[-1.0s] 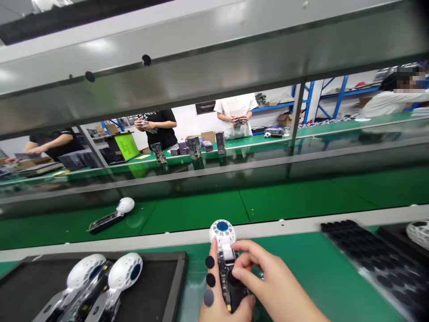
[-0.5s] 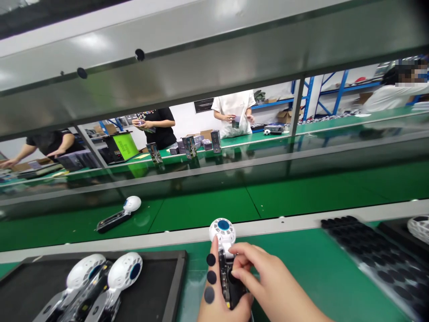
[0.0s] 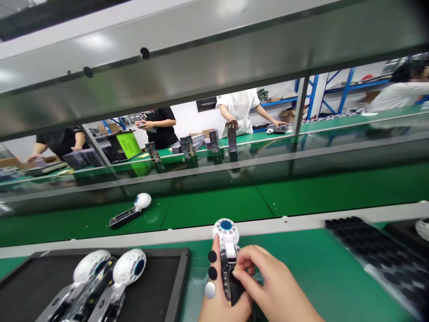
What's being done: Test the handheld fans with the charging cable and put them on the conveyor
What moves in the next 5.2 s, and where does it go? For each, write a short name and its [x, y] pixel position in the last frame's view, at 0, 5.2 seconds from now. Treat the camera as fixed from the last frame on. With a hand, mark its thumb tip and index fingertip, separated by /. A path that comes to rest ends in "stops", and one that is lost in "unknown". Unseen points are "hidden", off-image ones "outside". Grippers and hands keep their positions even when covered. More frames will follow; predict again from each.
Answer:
white-headed handheld fan: [229, 263] [316, 190]
black round sticker: [212, 257] [207, 195]
black round sticker: [212, 273] [205, 202]
black round sticker: [210, 290] [203, 209]
left hand: [244, 277]/[212, 238] [239, 211]/[209, 190]

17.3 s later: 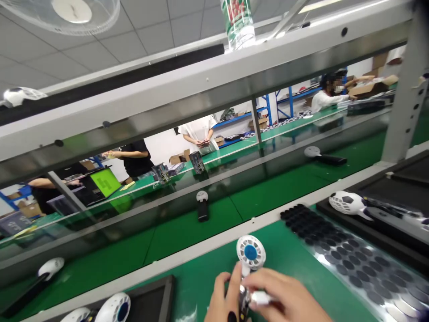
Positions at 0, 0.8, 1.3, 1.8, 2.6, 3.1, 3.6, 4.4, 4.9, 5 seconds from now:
white-headed handheld fan: [247, 279] [260, 275] [262, 275] [265, 274] [260, 272] [244, 264] [237, 263] [240, 266] [238, 267] [237, 268]
white charging cable: [260, 298] [262, 258] [259, 267] [258, 270] [257, 274] [259, 313] [261, 294] [251, 290] [248, 287] [248, 286]
black round sticker: [232, 317] [226, 314] [223, 320] outside [220, 318] [209, 310] [204, 302] [200, 293] stops
left hand: [240, 307]/[235, 267] [255, 315]/[231, 262] [256, 315]/[229, 263] [256, 315]/[230, 265] [255, 307]/[225, 264] [247, 295]/[217, 259] [241, 285]/[212, 253] [231, 269]/[222, 261] [226, 267]/[222, 265] [227, 266]/[222, 264]
right hand: [256, 300]/[237, 292] [259, 269]/[257, 262] [262, 281]/[259, 274] [263, 282]/[258, 275] [258, 277]/[260, 279] [264, 295]/[242, 281] [267, 296]/[255, 287] [254, 284]/[262, 297] [253, 289]/[254, 302] [253, 289]/[255, 303]

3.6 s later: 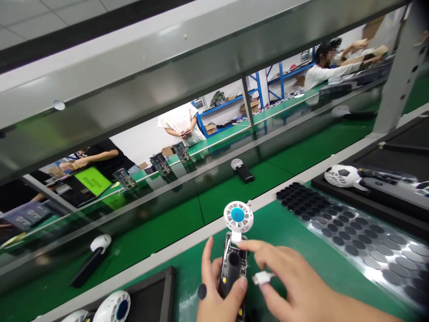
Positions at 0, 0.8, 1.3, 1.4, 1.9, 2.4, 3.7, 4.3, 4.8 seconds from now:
white charging cable: [261, 278] [251, 275] [248, 271] [248, 271] [249, 272] [250, 274] [248, 264] stops
black round sticker: [202, 292] [198, 283] [198, 286] [199, 285] [199, 284] [204, 288] [200, 291] stops
left hand: [240, 271]/[209, 241] [229, 257]/[220, 248] [224, 254]/[220, 251] [224, 253]/[220, 250] [223, 253]/[218, 248] [224, 260]/[210, 239] [224, 261]/[206, 241] [226, 263]/[205, 241] [226, 263]/[206, 240]
right hand: [268, 279]/[255, 272] [254, 269]/[262, 280] [252, 273]/[255, 285] [253, 273]/[255, 287] [252, 274]/[260, 286] [253, 275]/[260, 285] [251, 265]/[248, 270] [252, 266]/[249, 271] [252, 266]/[251, 272]

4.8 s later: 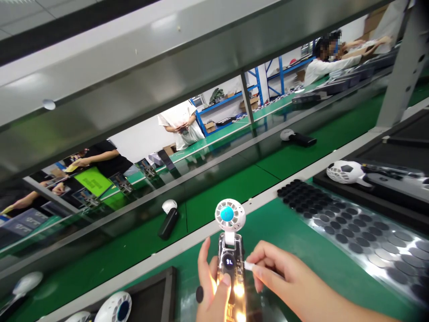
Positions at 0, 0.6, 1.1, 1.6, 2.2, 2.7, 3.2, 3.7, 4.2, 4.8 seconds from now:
white-headed handheld fan: [231, 259] [231, 259] [231, 260] [231, 259] [215, 242] [171, 215] [178, 214] stops
white-headed handheld fan: [169, 219] [169, 219] [169, 219] [169, 219] [169, 219] [169, 219] [228, 195] [235, 248] [228, 269] [237, 266]
white charging cable: [249, 266] [249, 267] [250, 267] [250, 269] [248, 262] [251, 264] [255, 266] [257, 268] [255, 281] [253, 247]
black round sticker: [200, 294] [201, 293] [200, 291] [206, 292] [195, 277] [169, 216] [227, 217] [248, 270] hidden hidden
left hand: [227, 265]/[205, 241] [226, 265]/[208, 241] [225, 262]/[208, 242] [247, 287]/[211, 243] [217, 265]/[192, 233] [180, 208]/[172, 202] [232, 216]/[230, 198] [246, 261]/[249, 230] [243, 268]/[242, 237] [257, 273]/[249, 258]
right hand: [253, 266]/[252, 273] [251, 267]/[250, 272] [253, 267]/[252, 272] [251, 269]/[251, 274] [252, 255]/[268, 275] unknown

